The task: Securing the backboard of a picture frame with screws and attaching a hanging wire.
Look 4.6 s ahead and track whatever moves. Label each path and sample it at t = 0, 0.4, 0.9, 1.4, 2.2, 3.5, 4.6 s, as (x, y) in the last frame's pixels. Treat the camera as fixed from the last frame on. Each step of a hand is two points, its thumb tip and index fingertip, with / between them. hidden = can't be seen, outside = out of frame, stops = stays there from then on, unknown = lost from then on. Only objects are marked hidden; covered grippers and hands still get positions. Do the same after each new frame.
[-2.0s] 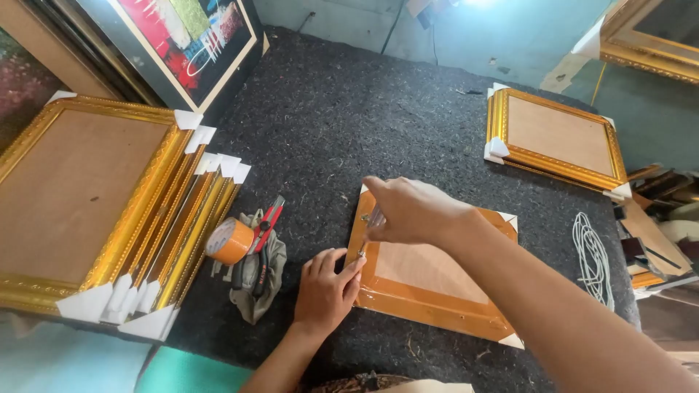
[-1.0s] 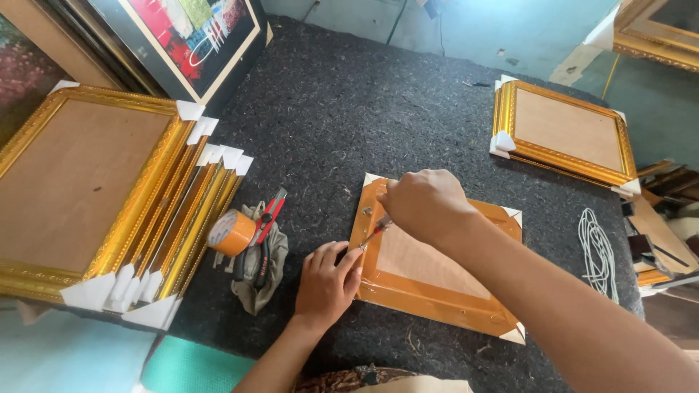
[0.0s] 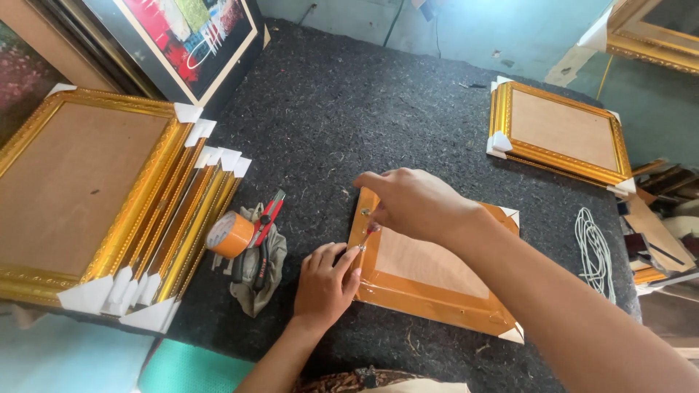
right hand: (376, 213)/(359, 186) (394, 228)/(350, 166) (403, 204)/(366, 195) (368, 226)/(358, 174) (393, 225)/(366, 164) (404, 214)/(374, 199) (404, 206)/(368, 214)

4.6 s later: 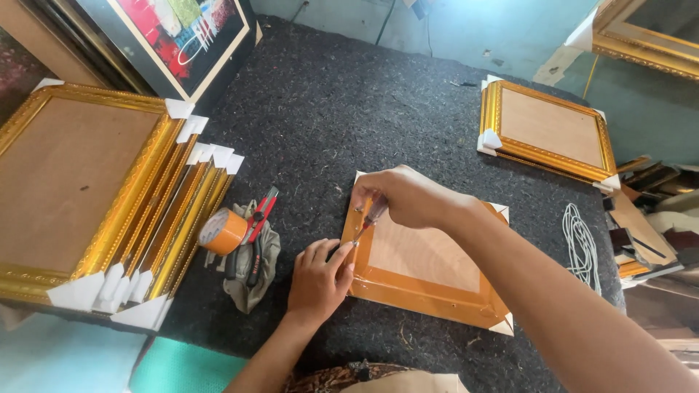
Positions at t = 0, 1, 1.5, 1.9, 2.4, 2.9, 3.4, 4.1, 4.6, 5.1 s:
screwdriver with clear and red handle: (371, 216) (373, 218) (377, 219) (380, 221) (408, 232) (419, 239) hidden hidden (414, 260) (414, 260)
right hand: (397, 201)/(362, 209) (403, 201)/(349, 195) (383, 200)/(372, 182) (373, 198)/(398, 211) (426, 227)/(409, 234) (420, 252)/(419, 234) (366, 240)/(372, 238) (381, 240)/(377, 229) (451, 260)/(447, 256) (600, 358)/(599, 350)

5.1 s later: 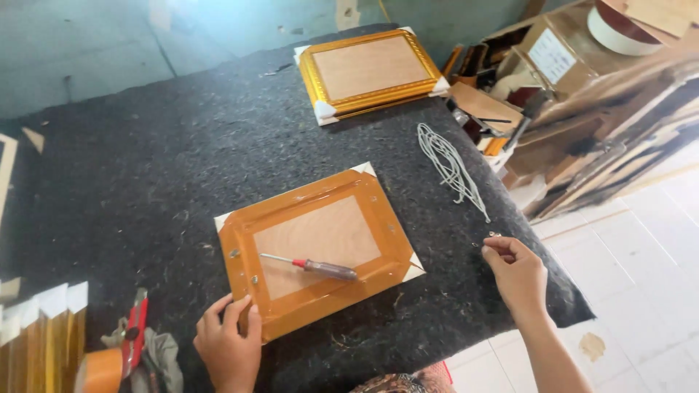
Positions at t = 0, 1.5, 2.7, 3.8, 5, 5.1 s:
small metal ring hanger: (255, 279) (255, 279) (292, 266) (305, 273) stops
left hand: (252, 312)/(248, 301) (254, 310)/(238, 288) (286, 270)/(280, 268) (298, 279)/(296, 277) (300, 284)/(294, 283) (301, 286)/(295, 287)
right hand: (486, 252)/(485, 245) (368, 265)/(364, 259) (290, 276)/(289, 268) (299, 274)/(302, 279) (300, 276)/(300, 283) (299, 278)/(301, 285)

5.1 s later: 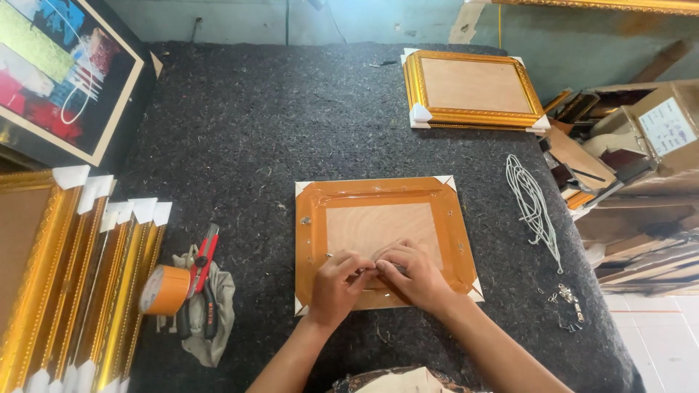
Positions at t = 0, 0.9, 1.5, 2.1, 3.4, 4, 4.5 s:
left hand: (377, 270)/(371, 270) (371, 265)/(367, 264) (360, 259)/(357, 266) (363, 262)/(359, 270) (365, 266)/(364, 258) (372, 267)/(369, 266) (364, 269)/(359, 263)

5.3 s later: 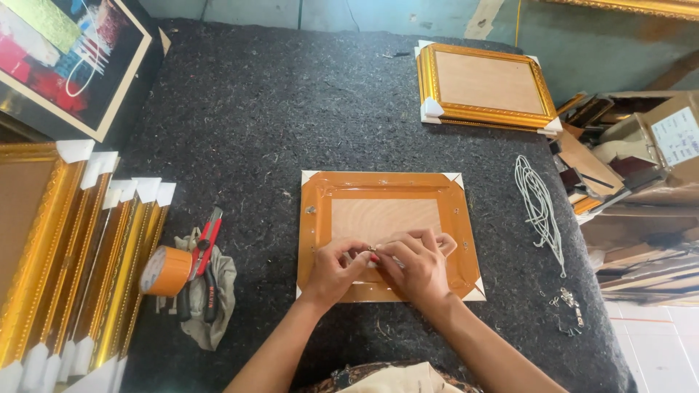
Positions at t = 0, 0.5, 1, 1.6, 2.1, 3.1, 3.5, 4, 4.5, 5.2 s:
small metal ring hanger: (371, 249) (372, 249) (370, 252) (371, 251) (368, 253) (371, 254) (372, 255) (427, 248) (534, 292) (607, 300)
left hand: (371, 254)/(373, 248) (372, 254)/(374, 246) (370, 257)/(371, 251) (370, 254)/(370, 251) (368, 255)/(366, 258) (371, 255)/(365, 261) (374, 257)/(368, 262) (420, 252)/(417, 257) (540, 293)/(526, 298) (599, 299)/(601, 297)
right hand: (378, 248)/(379, 254) (380, 250)/(379, 255) (377, 254)/(381, 261) (374, 254)/(378, 251) (373, 254)/(375, 254) (382, 255)/(382, 252) (444, 247)/(445, 244) (570, 306)/(569, 302) (581, 307)/(573, 294) (616, 313)/(610, 301)

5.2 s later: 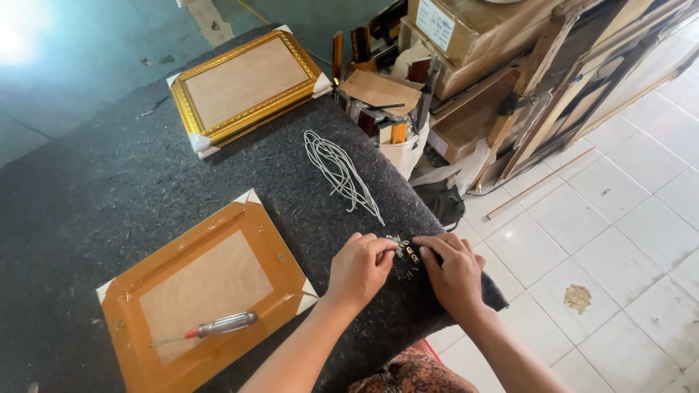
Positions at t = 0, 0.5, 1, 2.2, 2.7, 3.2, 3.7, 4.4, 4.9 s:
gold picture frame with brown-taped back: (205, 295) (205, 295) (205, 295) (227, 290) (225, 291) (200, 297) (149, 272) (172, 320) (184, 292)
screwdriver with clear and red handle: (208, 330) (208, 330) (208, 330) (291, 267) (250, 259) (250, 259) (250, 259) hidden hidden
left hand: (389, 254)/(392, 250) (334, 276)/(336, 262) (204, 365)/(207, 375) (119, 370)/(115, 374) outside outside outside outside outside
right hand: (422, 250)/(415, 240) (428, 249)/(416, 243) (305, 288)/(286, 282) (292, 280)/(296, 257) (253, 276)/(265, 267) (244, 270)/(241, 269) (199, 240)/(203, 237) (192, 290)/(211, 263) (187, 279)/(229, 229)

